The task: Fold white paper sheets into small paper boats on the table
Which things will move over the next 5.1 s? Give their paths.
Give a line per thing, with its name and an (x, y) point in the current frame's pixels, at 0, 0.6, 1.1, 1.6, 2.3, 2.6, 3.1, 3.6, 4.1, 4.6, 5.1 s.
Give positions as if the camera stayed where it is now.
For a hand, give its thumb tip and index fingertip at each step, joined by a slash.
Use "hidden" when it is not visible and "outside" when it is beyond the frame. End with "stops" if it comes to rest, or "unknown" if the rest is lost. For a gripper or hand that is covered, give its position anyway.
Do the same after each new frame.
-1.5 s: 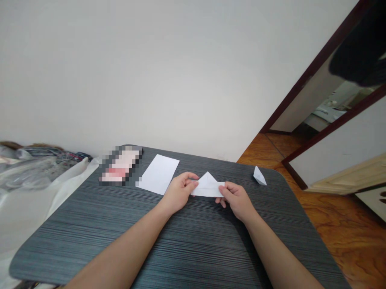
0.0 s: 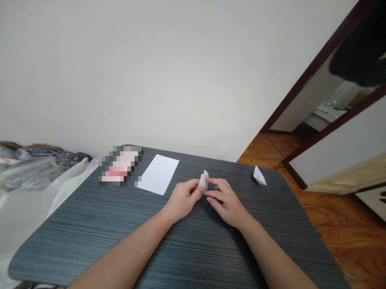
partly folded white paper: (204, 181) (207, 191) (207, 193) (206, 195) (206, 196) (205, 194) (203, 192) (203, 192) (203, 191) (205, 188) (210, 181)
left hand: (204, 188)/(208, 185) (201, 188)/(206, 188) (201, 188)/(206, 188) (204, 190)/(206, 194) (205, 193)/(206, 196) (204, 191)/(205, 194) (202, 188)/(203, 192) (201, 189)/(203, 193) (203, 190)/(203, 195) (203, 186)/(205, 187) (205, 192)/(204, 185)
right hand: (211, 198)/(204, 195) (216, 192)/(213, 190) (217, 191)/(214, 194) (216, 192)/(213, 196) (215, 193)/(213, 197) (216, 194)/(212, 190) (220, 196)/(209, 198) (214, 201)/(206, 196) (215, 196)/(211, 199) (217, 191)/(216, 195) (222, 187)/(222, 190)

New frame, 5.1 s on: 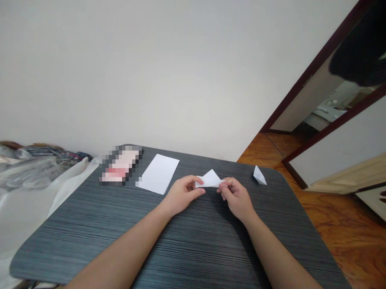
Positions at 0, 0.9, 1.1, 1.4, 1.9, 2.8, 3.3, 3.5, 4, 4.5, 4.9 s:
partly folded white paper: (210, 180) (209, 180) (209, 180) (208, 180) (204, 187) stops
left hand: (205, 191)/(204, 184) (200, 181)/(200, 184) (200, 182)/(199, 183) (199, 181)/(197, 178) (206, 191)/(205, 182) (203, 189)/(203, 191) stops
right hand: (222, 186)/(222, 189) (220, 186)/(221, 187) (219, 186)/(221, 186) (220, 185)/(221, 186) (217, 190)/(217, 191) (216, 190)/(214, 199) (215, 191)/(215, 201) (215, 190)/(215, 200) (213, 193)/(213, 199) (211, 195)/(211, 201) (211, 196)/(210, 201)

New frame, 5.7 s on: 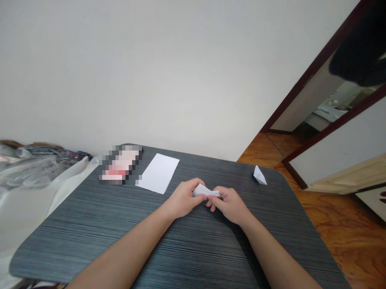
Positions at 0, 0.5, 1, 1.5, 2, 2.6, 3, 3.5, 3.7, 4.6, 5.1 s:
partly folded white paper: (204, 191) (204, 190) (204, 190) (205, 190) (207, 188) (207, 187) (208, 186) (211, 184) (211, 184) (208, 186) (206, 183)
left hand: (205, 196)/(207, 191) (205, 195)/(207, 189) (205, 196)/(207, 191) (204, 195)/(205, 194) (204, 195)/(206, 190) (205, 194)/(205, 184) (204, 193)/(204, 181) (202, 189)/(202, 180) (201, 188)/(201, 179) (201, 189)/(202, 183) (199, 187)/(200, 183)
right hand: (210, 196)/(209, 202) (211, 197)/(210, 201) (211, 196)/(211, 201) (212, 195)/(212, 201) (213, 193)/(213, 199) (214, 192)/(214, 198) (215, 191)/(216, 198) (218, 189)/(218, 196) (218, 189)/(217, 196) (216, 191)/(215, 198) (218, 188)/(217, 196)

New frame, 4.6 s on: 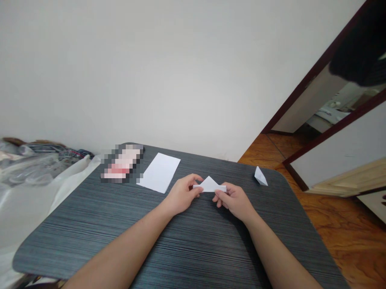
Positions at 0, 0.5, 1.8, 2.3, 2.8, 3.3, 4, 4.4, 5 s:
partly folded white paper: (209, 185) (207, 183) (205, 189) (205, 192) stops
left hand: (202, 188)/(204, 182) (200, 186)/(202, 183) (204, 191)/(206, 189) (208, 194)/(210, 197) stops
right hand: (217, 190)/(217, 197) (219, 188)/(218, 195) (216, 192)/(214, 193) (217, 193)/(214, 198) (218, 191)/(216, 191) (217, 193)/(210, 189) (216, 192)/(215, 199) stops

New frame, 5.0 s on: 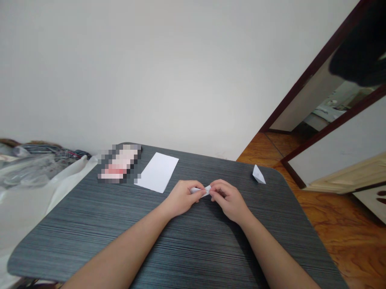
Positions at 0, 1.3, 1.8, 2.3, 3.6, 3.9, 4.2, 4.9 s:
partly folded white paper: (201, 191) (201, 193) (200, 193) (200, 194) (197, 196) stops

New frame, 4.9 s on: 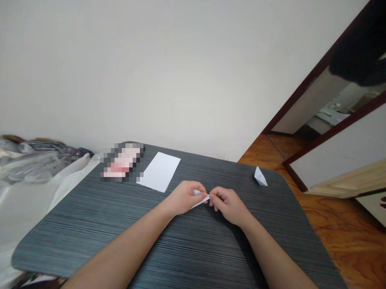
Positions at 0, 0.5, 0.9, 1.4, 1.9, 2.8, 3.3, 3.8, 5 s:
partly folded white paper: (199, 197) (200, 197) (200, 195) (200, 197) (200, 197) (200, 196) (202, 193) (204, 189) (208, 183)
left hand: (205, 194)/(207, 198) (207, 194)/(208, 198) (206, 196)/(207, 200) (207, 194)/(209, 199) (206, 195)/(207, 200) (206, 192)/(208, 198) (205, 188)/(207, 187) (206, 190)/(207, 194) (201, 185)/(202, 193)
right hand: (212, 196)/(211, 204) (214, 196)/(211, 202) (213, 196)/(212, 202) (212, 197)/(211, 204) (211, 197)/(210, 204) (215, 192)/(214, 201) (216, 192)/(216, 199) (217, 190)/(215, 192) (228, 181)/(224, 181)

